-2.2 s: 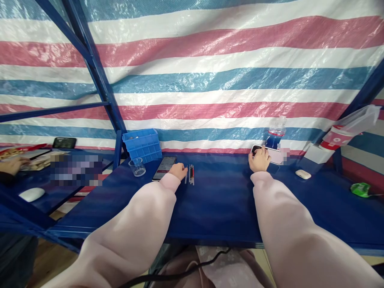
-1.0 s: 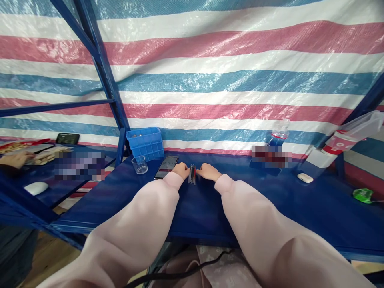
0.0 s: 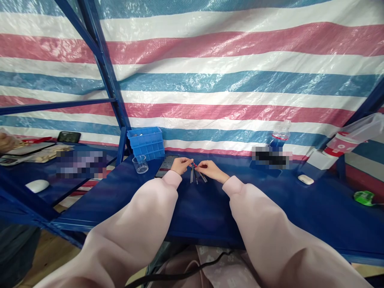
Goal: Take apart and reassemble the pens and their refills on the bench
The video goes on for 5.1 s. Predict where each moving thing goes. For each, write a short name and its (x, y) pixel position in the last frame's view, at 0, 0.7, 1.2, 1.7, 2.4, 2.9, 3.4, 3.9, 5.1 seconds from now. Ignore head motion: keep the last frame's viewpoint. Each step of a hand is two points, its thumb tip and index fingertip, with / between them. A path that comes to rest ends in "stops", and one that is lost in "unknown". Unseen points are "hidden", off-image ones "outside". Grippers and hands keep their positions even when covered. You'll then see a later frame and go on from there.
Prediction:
red pen: (199, 171) (207, 166) (206, 167) (200, 168) (189, 171) (190, 174) stops
left hand: (193, 159)/(193, 163) (181, 169)/(179, 170) (190, 165)/(187, 167) (202, 169)/(200, 171) (190, 171)/(187, 174) (192, 173)/(188, 175) stops
right hand: (195, 169)/(198, 172) (205, 159)/(206, 164) (204, 163)/(205, 166) (199, 164)/(198, 166) (200, 169)/(199, 167) (199, 174)/(200, 169) (222, 163)/(224, 160) (251, 164)/(254, 163) (256, 164)/(262, 163)

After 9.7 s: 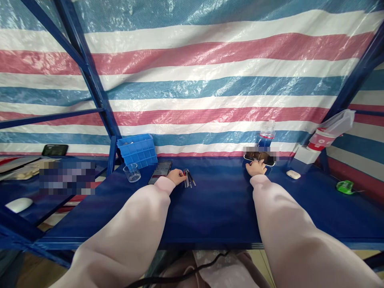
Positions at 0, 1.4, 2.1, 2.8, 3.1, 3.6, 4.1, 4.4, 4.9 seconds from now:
black pen: (192, 178) (191, 167) (184, 168) (191, 179) (193, 178) (204, 176) stops
left hand: (186, 177)/(183, 180) (184, 162)/(183, 168) (182, 159)/(181, 161) (178, 176)/(174, 177) (178, 176)/(175, 175) (179, 167)/(178, 168) (181, 167)/(180, 168) stops
right hand: (247, 164)/(252, 164) (192, 172)/(194, 174) (187, 178)/(189, 179) (192, 179)/(196, 183) (194, 177)/(198, 180) (242, 163)/(249, 159) (249, 165)/(256, 161) (249, 165)/(257, 163) (250, 165)/(259, 164)

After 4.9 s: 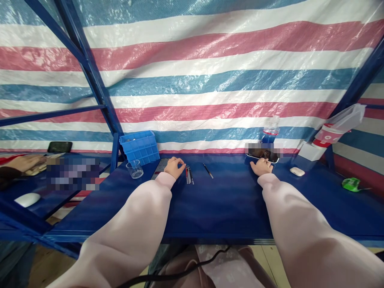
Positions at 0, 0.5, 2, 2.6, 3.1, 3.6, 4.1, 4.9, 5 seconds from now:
black pen: (208, 171) (208, 171) (208, 171) (208, 171) (208, 171) (208, 171) (202, 171) (196, 176) (196, 176)
left hand: (184, 164)/(183, 166) (184, 165)/(183, 166) (185, 165)/(183, 166) (184, 165)/(184, 166) (185, 165)/(183, 166) (183, 166)/(180, 170) (190, 175)/(185, 176) (194, 177)/(191, 176) (194, 177)/(191, 176)
right hand: (252, 162)/(262, 160) (253, 162)/(263, 160) (253, 162)/(262, 159) (253, 162)/(263, 159) (254, 162)/(264, 159) (228, 164)/(231, 162) (205, 171)/(206, 171) (198, 176)/(200, 180) (198, 176)/(199, 180)

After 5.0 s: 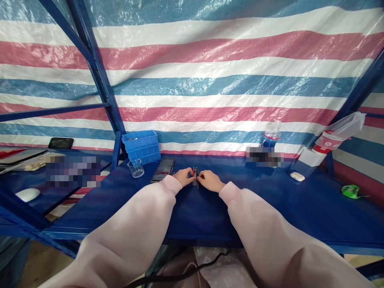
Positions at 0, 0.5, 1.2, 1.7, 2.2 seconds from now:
black pen: (197, 177) (201, 179) (204, 181) stops
left hand: (195, 178)/(192, 177) (203, 188)/(203, 172) (204, 191)/(206, 177) (204, 191)/(206, 176) unknown
right hand: (199, 177)/(200, 182) (205, 169)/(205, 169) (238, 159)/(243, 156) (239, 159)/(245, 157) (241, 159)/(246, 158)

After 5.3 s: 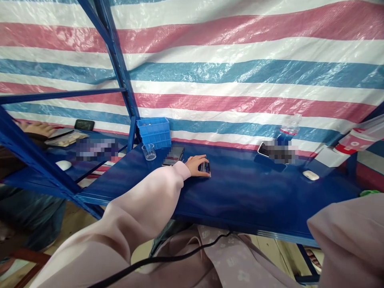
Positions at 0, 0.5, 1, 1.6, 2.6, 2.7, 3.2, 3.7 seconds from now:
black pen: (209, 168) (209, 168) (209, 168) (215, 162) (204, 155) (205, 155) (205, 155) (211, 151)
left hand: (210, 174)/(209, 163) (192, 157)/(194, 157) (187, 159)/(191, 159) (190, 160)/(191, 162) (197, 156)/(197, 156) (197, 156)/(197, 156) (200, 156)/(200, 157) (201, 153)/(200, 151)

